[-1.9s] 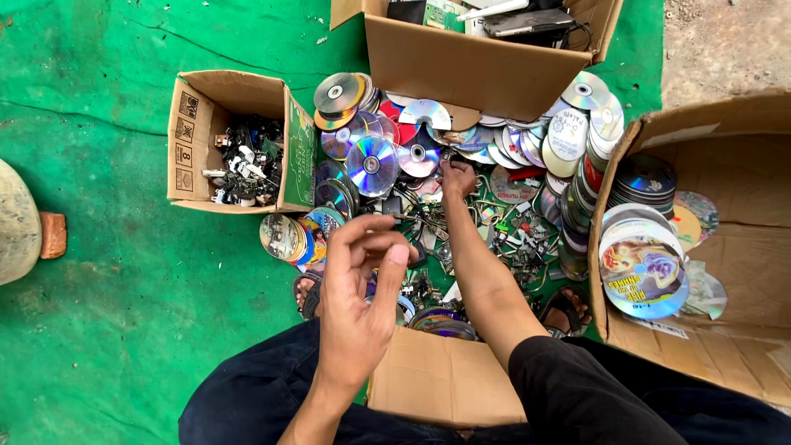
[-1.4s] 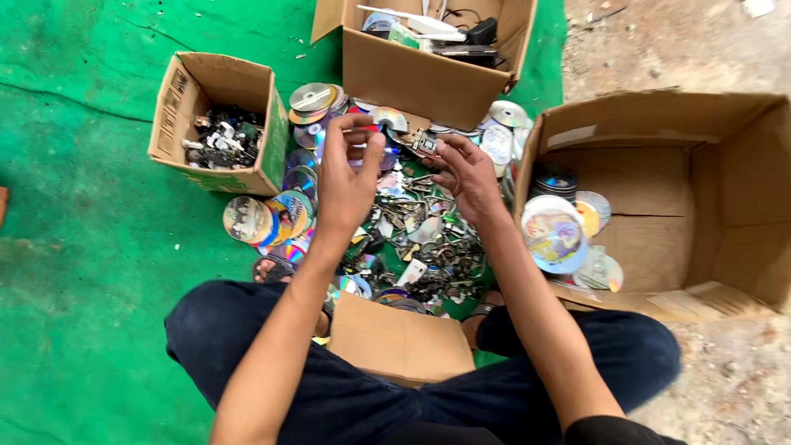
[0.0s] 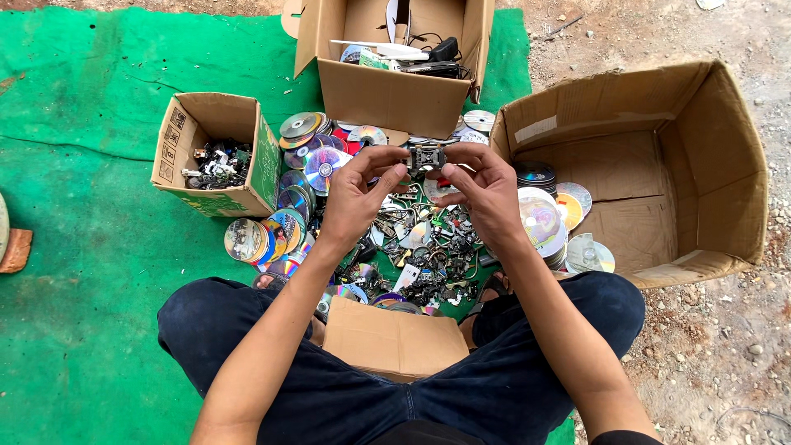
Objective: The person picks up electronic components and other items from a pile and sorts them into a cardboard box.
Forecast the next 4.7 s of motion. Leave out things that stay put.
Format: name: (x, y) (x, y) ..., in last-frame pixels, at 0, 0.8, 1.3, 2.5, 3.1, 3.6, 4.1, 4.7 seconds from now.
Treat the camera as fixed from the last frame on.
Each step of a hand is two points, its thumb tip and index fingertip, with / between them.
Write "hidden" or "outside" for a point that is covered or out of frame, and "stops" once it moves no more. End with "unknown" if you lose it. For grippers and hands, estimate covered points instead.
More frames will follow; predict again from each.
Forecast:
metal optical drive laser pickup: (425, 161) (363, 117) hidden hidden hidden hidden hidden hidden
black spindle motor with round hub: hidden hidden hidden (409, 181) (393, 146) (433, 176) (434, 179) (427, 173)
left hand: (406, 166)/(408, 150) (343, 143)/(330, 137) (302, 145)/(301, 139) (300, 135)/(288, 132) (345, 137)/(336, 131) (420, 179)/(422, 167) (428, 185)/(429, 174) (422, 183)/(417, 162)
right hand: (446, 168)/(447, 149) (378, 109)/(375, 112) (231, 155)/(234, 153) (402, 177)/(406, 182) (395, 159)/(406, 143) (426, 195)/(439, 162) (430, 195)/(443, 166) (441, 184)/(442, 181)

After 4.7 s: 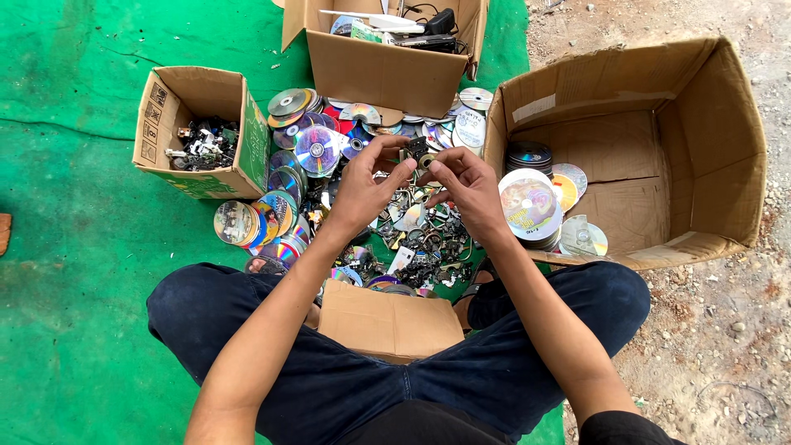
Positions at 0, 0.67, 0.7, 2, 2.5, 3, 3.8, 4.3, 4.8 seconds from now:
black spindle motor with round hub: (419, 152) (416, 150) (416, 152) (420, 152) (277, 107) (211, 141) hidden hidden hidden
left hand: (413, 162)/(408, 140) (403, 152)/(405, 142) (404, 153)/(407, 143) (403, 155)/(403, 147) (210, 124)/(207, 117) outside/(1, 145) (349, 157)/(346, 140) (349, 213)/(349, 180) (339, 202)/(338, 175)
right hand: (434, 163)/(434, 161) (436, 159)/(437, 160) (433, 161)/(435, 161) (431, 162)/(428, 152) (291, 111)/(286, 101) (205, 143)/(201, 141) (402, 186)/(401, 187) (387, 151)/(402, 163) (382, 162)/(388, 170)

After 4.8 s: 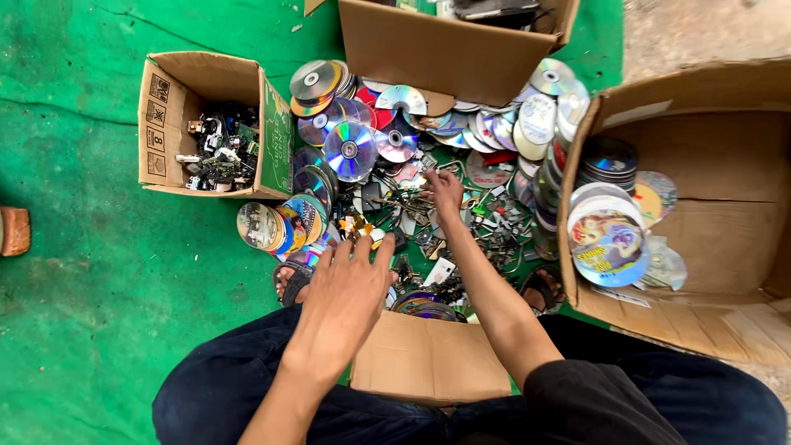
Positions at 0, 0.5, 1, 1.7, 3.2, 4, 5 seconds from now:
small silver and white laser module: (429, 177) (467, 206) (494, 247) (504, 276) (252, 173) hidden hidden
left hand: (391, 273)/(388, 236) (433, 232)/(424, 201) (477, 264)/(474, 237) (493, 293)/(494, 257) (395, 277)/(384, 240) (309, 253)/(288, 221) (357, 218)/(346, 186)
right hand: (428, 165)/(434, 171) (487, 223)/(483, 224) (519, 254)/(510, 249) (540, 276)/(534, 242) (257, 171)/(265, 167) (406, 227)/(401, 223) (396, 177)/(396, 173)

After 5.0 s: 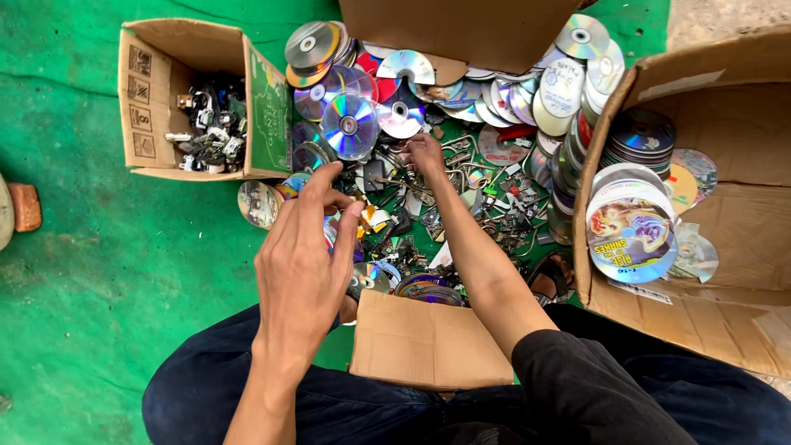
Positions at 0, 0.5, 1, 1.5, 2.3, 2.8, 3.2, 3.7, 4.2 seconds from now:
black keypad mobile phone: hidden (393, 131) (435, 148) (484, 208) (499, 216) (498, 212) (496, 213) (489, 217) (336, 122)
left hand: (353, 207)/(340, 170) (342, 206)/(328, 167) (369, 200)/(347, 165) (432, 229)/(436, 202) (426, 273)/(443, 223) (426, 269)/(436, 209) (431, 279)/(436, 208) (424, 271)/(415, 203) (216, 235)/(157, 177)
right hand: (409, 146)/(409, 141) (392, 134)/(393, 139) (473, 160)/(467, 159) (549, 229)/(525, 216) (586, 239)/(581, 186) (580, 239)/(579, 186) (579, 236)/(577, 184) (561, 229)/(556, 184) (368, 141)/(361, 125)

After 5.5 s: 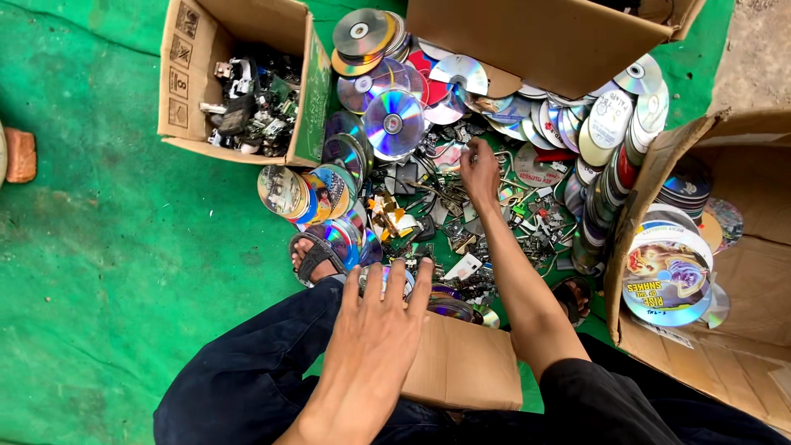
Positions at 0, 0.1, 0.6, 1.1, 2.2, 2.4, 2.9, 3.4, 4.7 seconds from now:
small black electronic module: hidden hidden (465, 148) (533, 285) (579, 321) (582, 325) (582, 340) (532, 296) hidden
left hand: (410, 308)/(424, 261) (421, 312)/(426, 258) (426, 298)/(426, 245) (518, 315)/(508, 265) (553, 336)/(558, 305) (561, 353)/(561, 302) (556, 363)/(574, 315) (501, 339)/(498, 305) (317, 300)/(310, 275)
right hand: (465, 151)/(469, 143) (458, 141)/(464, 132) (449, 145)/(457, 143) (553, 301)/(550, 257) (626, 325)/(610, 304) (607, 342)/(608, 324) (605, 354)/(622, 324) (552, 316)/(556, 284) (411, 180)/(412, 176)

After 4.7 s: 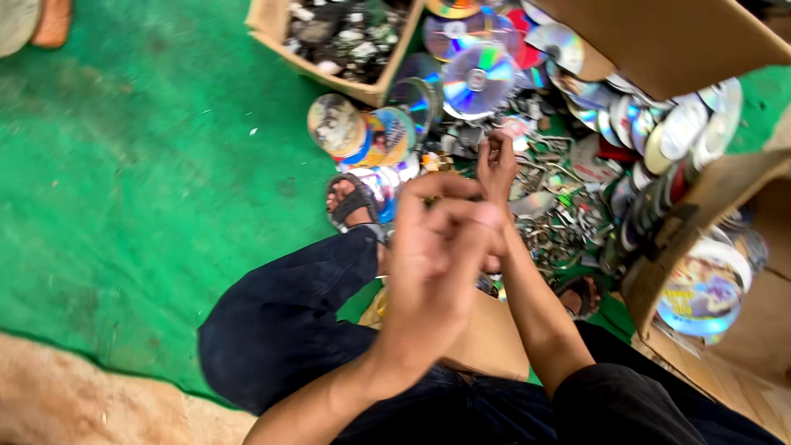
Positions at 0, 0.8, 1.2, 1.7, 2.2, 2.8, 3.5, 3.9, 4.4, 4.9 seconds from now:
laser pickup with green circuit board: hidden (488, 120) (537, 148) (698, 302) (687, 295) (701, 303) (693, 316) (691, 318) (680, 310) (430, 120)
left hand: (490, 221)/(471, 196) (522, 177)/(504, 168) (577, 198)/(557, 175) (687, 325)/(688, 275) (667, 310)/(674, 267) (681, 312)/(703, 290) (690, 325)/(697, 280) (688, 322)/(695, 284) (680, 312)/(677, 278) (584, 295)/(578, 265)
right hand: (485, 140)/(485, 137) (480, 124)/(489, 123) (539, 159)/(546, 152) (700, 326)/(736, 307) (712, 322)/(721, 291) (715, 325)/(722, 301) (716, 323)/(726, 301) (716, 325)/(725, 302) (705, 313)/(711, 288) (453, 115)/(455, 100)

